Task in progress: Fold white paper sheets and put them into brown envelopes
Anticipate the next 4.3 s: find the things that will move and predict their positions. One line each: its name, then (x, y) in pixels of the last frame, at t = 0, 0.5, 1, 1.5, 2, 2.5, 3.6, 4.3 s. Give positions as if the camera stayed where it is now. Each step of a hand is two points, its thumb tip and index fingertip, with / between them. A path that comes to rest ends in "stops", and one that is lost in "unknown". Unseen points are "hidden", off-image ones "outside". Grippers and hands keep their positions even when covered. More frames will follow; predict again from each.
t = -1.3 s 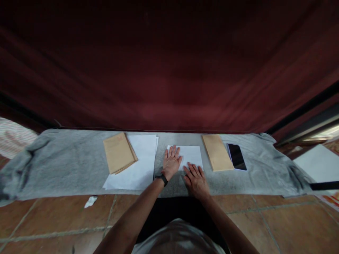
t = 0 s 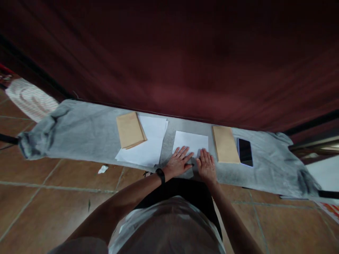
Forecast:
left hand: (191, 167)/(193, 155) (190, 165)/(194, 154) (190, 166)/(192, 155) (190, 165)/(193, 154) (186, 160)/(189, 150) (185, 148)/(182, 139) (188, 158)/(190, 148) (188, 158)/(191, 149)
right hand: (197, 161)/(200, 151) (195, 145)/(196, 137) (186, 148)/(182, 143) (190, 143)/(191, 135) (189, 157)/(189, 148) (190, 157)/(189, 149) (195, 155)/(200, 147) (198, 142)/(202, 135)

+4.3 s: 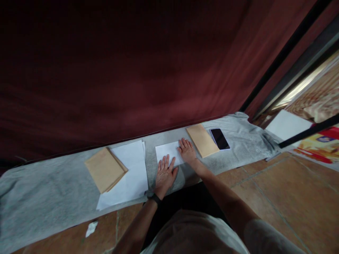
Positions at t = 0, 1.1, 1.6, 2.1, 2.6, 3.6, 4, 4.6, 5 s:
left hand: (176, 169)/(175, 158) (175, 166)/(171, 156) (163, 158)/(168, 154) (179, 172)/(182, 174) (178, 171)/(175, 162) (174, 156)/(173, 147) (168, 158)/(165, 149) stops
right hand: (179, 149)/(180, 141) (183, 156)/(182, 158) (185, 158)/(185, 155) (189, 159)/(187, 157) (188, 157)/(188, 150) (178, 160)/(177, 151) (178, 159)/(177, 150) (175, 151)/(177, 143) (178, 156)/(180, 147)

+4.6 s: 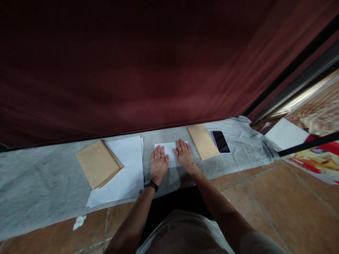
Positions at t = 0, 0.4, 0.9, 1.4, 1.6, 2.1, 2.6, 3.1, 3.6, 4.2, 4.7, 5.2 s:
left hand: (167, 157)/(163, 147) (166, 156)/(162, 147) (166, 155)/(161, 147) (172, 164)/(165, 155) (168, 164)/(162, 155) (179, 152)/(175, 144) (165, 156)/(159, 148) (172, 167)/(172, 157) (176, 171)/(176, 160) stops
right hand: (175, 151)/(177, 142) (177, 156)/(180, 146) (182, 164)/(186, 154) (182, 164)/(186, 154) (182, 165)/(186, 154) (183, 164)/(186, 154) (182, 164)/(186, 154) (179, 161)/(181, 151) (178, 153)/(178, 145) (178, 161)/(178, 152) (183, 165)/(187, 155) (188, 160)/(190, 153)

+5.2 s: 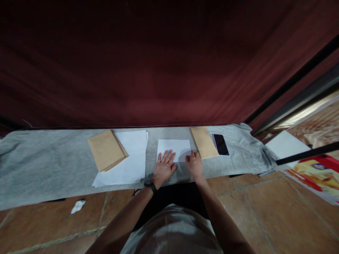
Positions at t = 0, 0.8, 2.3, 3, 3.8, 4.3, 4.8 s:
folded white paper sheet: (174, 150) (175, 149) (170, 158) (171, 155) (171, 156) (171, 156) (172, 159)
left hand: (175, 165)/(175, 154) (174, 165)/(172, 154) (162, 156)/(163, 150) (176, 160)/(177, 152) (166, 164)/(167, 158) (163, 167)/(161, 159) (163, 156)/(160, 157)
right hand: (188, 157)/(191, 151) (189, 155)/(191, 158) (183, 173)/(178, 171) (181, 174)/(174, 167) (181, 174)/(174, 167) (182, 170)/(179, 163) (183, 156)/(182, 154)

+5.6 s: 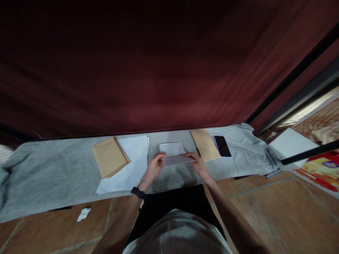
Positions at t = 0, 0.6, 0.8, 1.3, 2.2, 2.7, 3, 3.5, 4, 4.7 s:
folded white paper sheet: (174, 155) (174, 164) (174, 164) (174, 164) (173, 158) (173, 156) stops
left hand: (164, 162)/(166, 159) (167, 168)/(174, 162) (185, 164)/(187, 157) (161, 169)/(167, 161) (163, 166)/(163, 169) (162, 157)/(162, 159) (163, 156)/(161, 157) (163, 154)/(161, 155) (163, 154)/(161, 155) (166, 156)/(164, 153)
right hand: (188, 161)/(185, 158) (189, 179)/(179, 170) (188, 180)/(179, 170) (188, 180)/(180, 170) (184, 164)/(184, 164) (182, 157)/(184, 151) (181, 154)/(183, 150) (180, 155)/(181, 149) (172, 163)/(173, 154) (174, 163)/(173, 154)

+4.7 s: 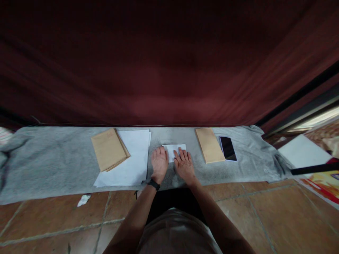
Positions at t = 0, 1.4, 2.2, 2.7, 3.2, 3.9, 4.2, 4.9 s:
left hand: (167, 153)/(166, 149) (175, 158)/(171, 149) (171, 156)/(167, 146) unknown
right hand: (175, 161)/(175, 152) (181, 162)/(180, 154) (181, 162)/(181, 153) (182, 156)/(181, 148) (178, 158)/(177, 150) (182, 159)/(181, 150) stops

